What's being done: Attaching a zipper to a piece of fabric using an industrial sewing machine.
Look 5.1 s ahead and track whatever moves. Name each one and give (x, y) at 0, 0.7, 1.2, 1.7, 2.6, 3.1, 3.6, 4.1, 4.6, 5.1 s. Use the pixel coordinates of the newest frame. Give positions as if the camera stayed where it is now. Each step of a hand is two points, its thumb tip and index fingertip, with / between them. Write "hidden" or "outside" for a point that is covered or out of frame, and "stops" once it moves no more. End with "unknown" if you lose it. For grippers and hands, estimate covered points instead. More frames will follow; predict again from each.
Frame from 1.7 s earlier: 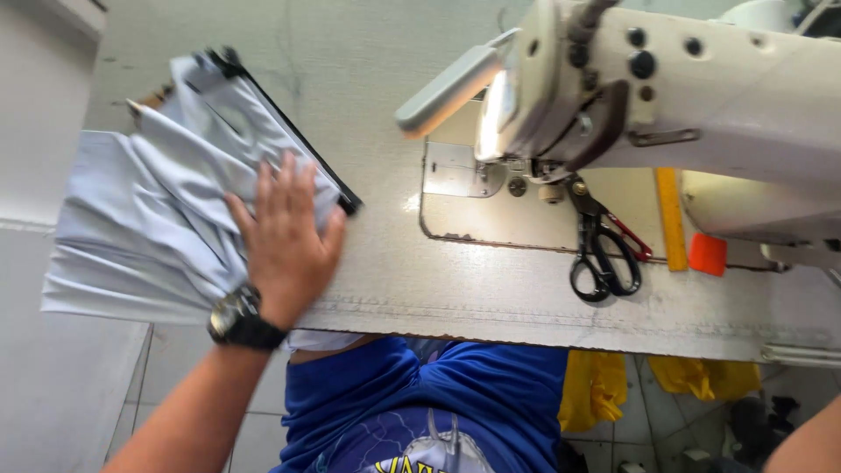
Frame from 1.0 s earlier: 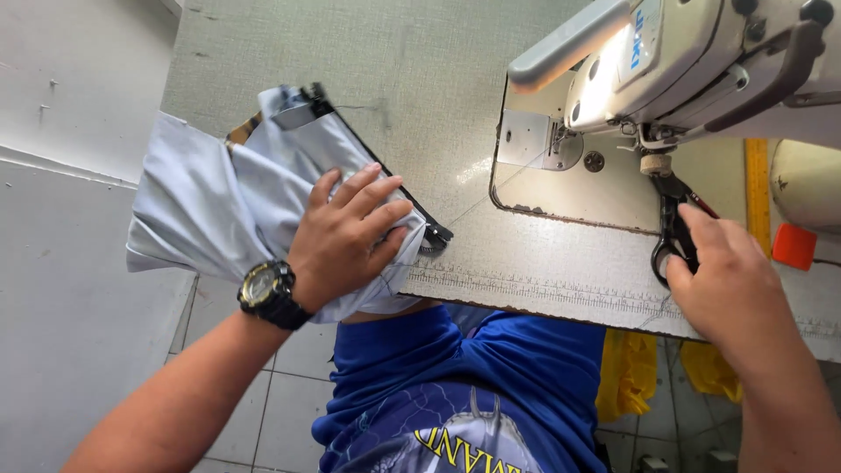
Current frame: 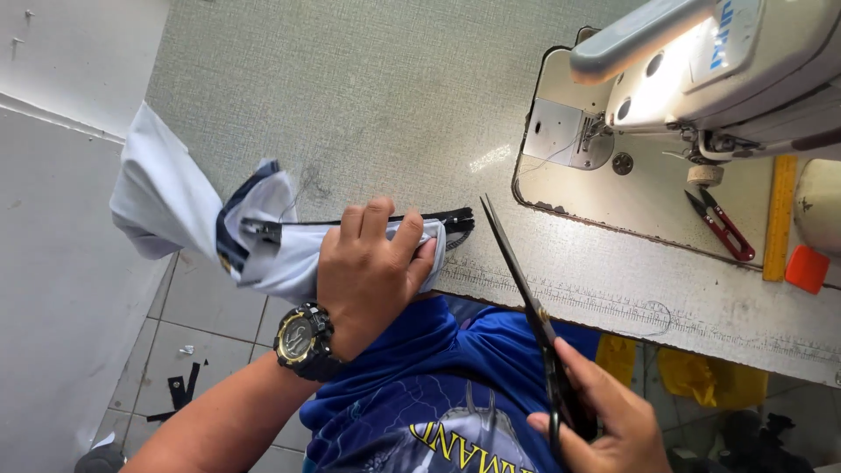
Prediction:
large black tailor's scissors: (543, 326) (522, 345) (520, 330) (509, 317) (672, 284) (688, 278) (688, 278) (688, 278) (685, 271) (674, 279)
patterned jersey panel with black zipper: (269, 243) (319, 264) (313, 263) (313, 262) (397, 225) (407, 213) (394, 182) (352, 201) (344, 194) (339, 190)
left hand: (433, 240)/(413, 219) (428, 233)/(412, 224) (427, 234)/(411, 225) (429, 233)/(410, 223) (489, 174)/(490, 153) (484, 177)/(487, 152) (398, 178)/(359, 117) (445, 233)/(432, 158) (440, 223)/(424, 160) (434, 216)/(420, 159)
right hand: (534, 424)/(562, 344) (519, 432)/(538, 358) (513, 414)/(532, 344) (504, 398)/(520, 326) (662, 359)/(678, 311) (530, 297)/(530, 293) (588, 356)/(596, 332) (460, 235)/(493, 160) (683, 334)/(714, 288) (652, 357)/(690, 297)

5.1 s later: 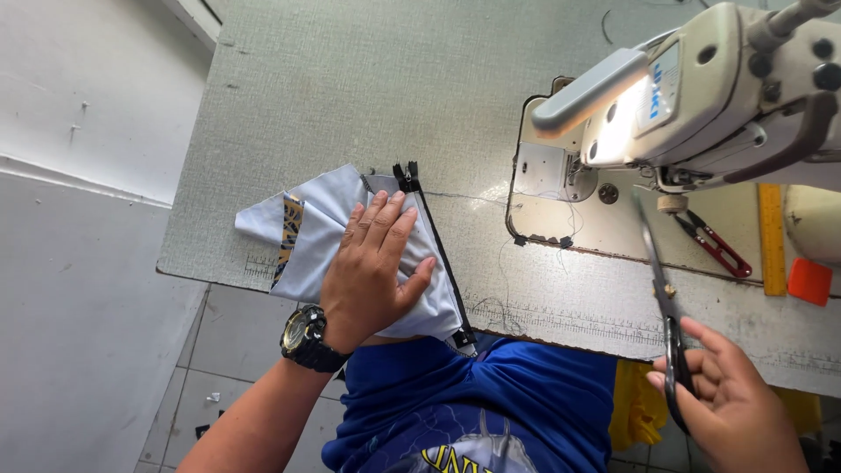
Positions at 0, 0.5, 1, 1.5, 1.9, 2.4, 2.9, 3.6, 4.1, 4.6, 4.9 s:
large black tailor's scissors: (668, 305) (471, 301) (599, 329) (706, 285) stops
patterned jersey panel with black zipper: (344, 243) (342, 241) (342, 223) (386, 155) (366, 155) (369, 168) (400, 168) (425, 213) (418, 221) (416, 215) (420, 211)
left hand: (431, 259)/(415, 211) (428, 259)/(413, 210) (416, 218)/(400, 164) (426, 43)/(395, 4) (313, 113)/(301, 87) (309, 281)/(313, 280) (418, 276)/(431, 260) (463, 318)/(457, 322) (446, 305)/(444, 314) (476, 328)/(474, 307) (451, 318)/(450, 317)
right hand: (656, 384)/(688, 321) (483, 374)/(482, 314) (574, 396)/(607, 357) (467, 348)/(463, 335) (350, 247)/(356, 254) (354, 262)/(357, 276) (490, 285)/(484, 291) (480, 324)/(485, 331) (529, 283)/(496, 297) (495, 311)/(486, 337) (547, 290)/(529, 314)

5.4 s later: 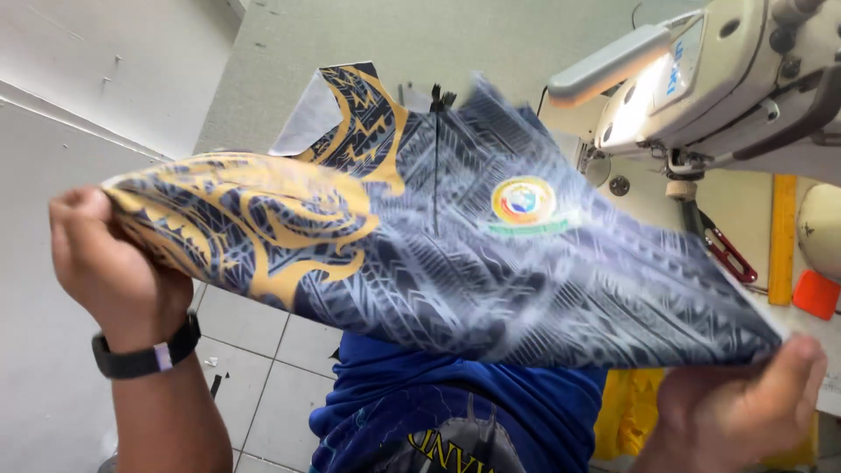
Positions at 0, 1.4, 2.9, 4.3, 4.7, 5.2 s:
patterned jersey panel with black zipper: (440, 243) (440, 234) (419, 303) outside (429, 455) outside
left hand: (102, 209)/(100, 227) (441, 227)/(424, 169) (378, 318)/(369, 312) outside outside outside/(475, 457)
right hand: (758, 329)/(799, 338) (440, 201)/(445, 150) (461, 310)/(455, 313) outside outside outside

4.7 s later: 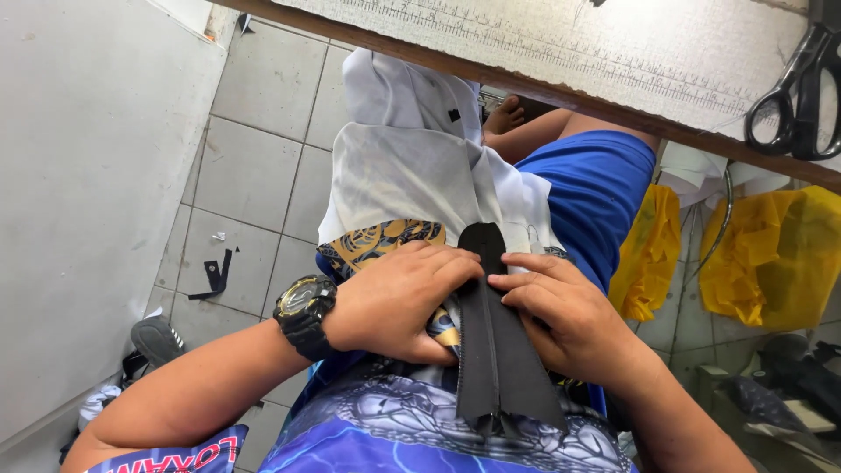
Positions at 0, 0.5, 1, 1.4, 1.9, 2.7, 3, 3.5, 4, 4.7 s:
patterned jersey panel with black zipper: (440, 250) (458, 257) (487, 253) (484, 262) (483, 261) (477, 223) (487, 218) (492, 221) (552, 269) (426, 190)
left hand: (458, 359)/(481, 278) (459, 274)/(493, 249) (503, 332)/(513, 317) (499, 368)/(503, 350) (492, 342)/(521, 322) (466, 238)/(474, 237) (460, 249)/(464, 255) (472, 249)/(481, 260) (524, 284)/(524, 265) (252, 245)/(226, 207)
right hand: (518, 305)/(509, 306) (534, 354)/(509, 311) (554, 331)/(540, 319) (562, 357)/(555, 353) (558, 351)/(556, 355) (505, 230)/(502, 219) (573, 203)/(562, 186) (529, 240)/(533, 186) (567, 193)/(571, 132) (629, 220)/(635, 201)

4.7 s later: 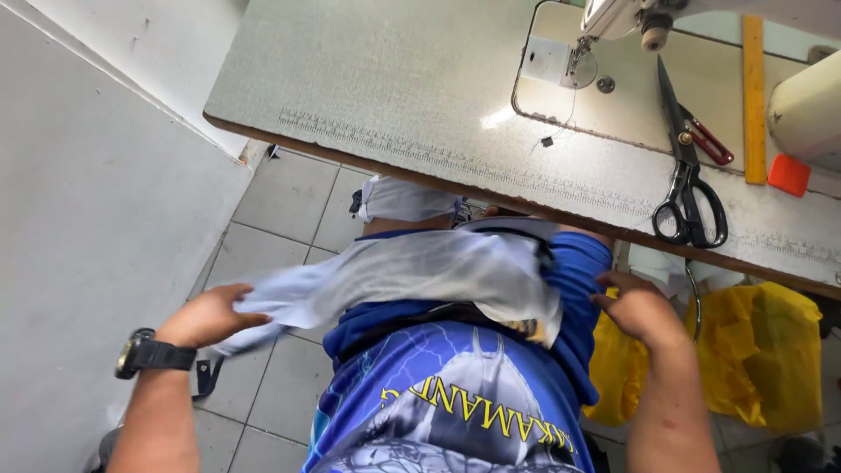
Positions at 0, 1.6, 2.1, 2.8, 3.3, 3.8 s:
patterned jersey panel with black zipper: (420, 276) (420, 244) stops
pale fabric panel with faint swirl print: hidden (394, 217) (435, 101) (463, 62) (471, 71) (472, 58)
left hand: (270, 319)/(250, 289) (304, 176)/(319, 166) outside (491, 123)/(498, 105) (511, 165)/(516, 127) (538, 115)/(518, 120)
right hand: (592, 298)/(595, 284) (528, 288)/(525, 254) (571, 241)/(573, 211) (700, 180)/(699, 174) (717, 159)/(707, 169) (623, 137)/(634, 110)

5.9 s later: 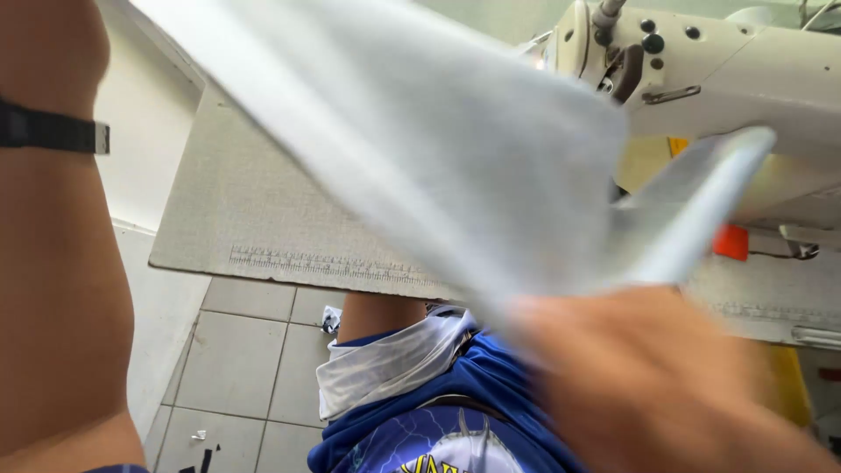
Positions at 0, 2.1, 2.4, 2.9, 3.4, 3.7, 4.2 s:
pale fabric panel with faint swirl print: (460, 158) (422, 165) (422, 165) (415, 184) (420, 186) (417, 187) (410, 183)
right hand: (576, 375)/(532, 315) (522, 223)/(548, 190) (501, 240)/(512, 234) (497, 241)/(496, 230) stops

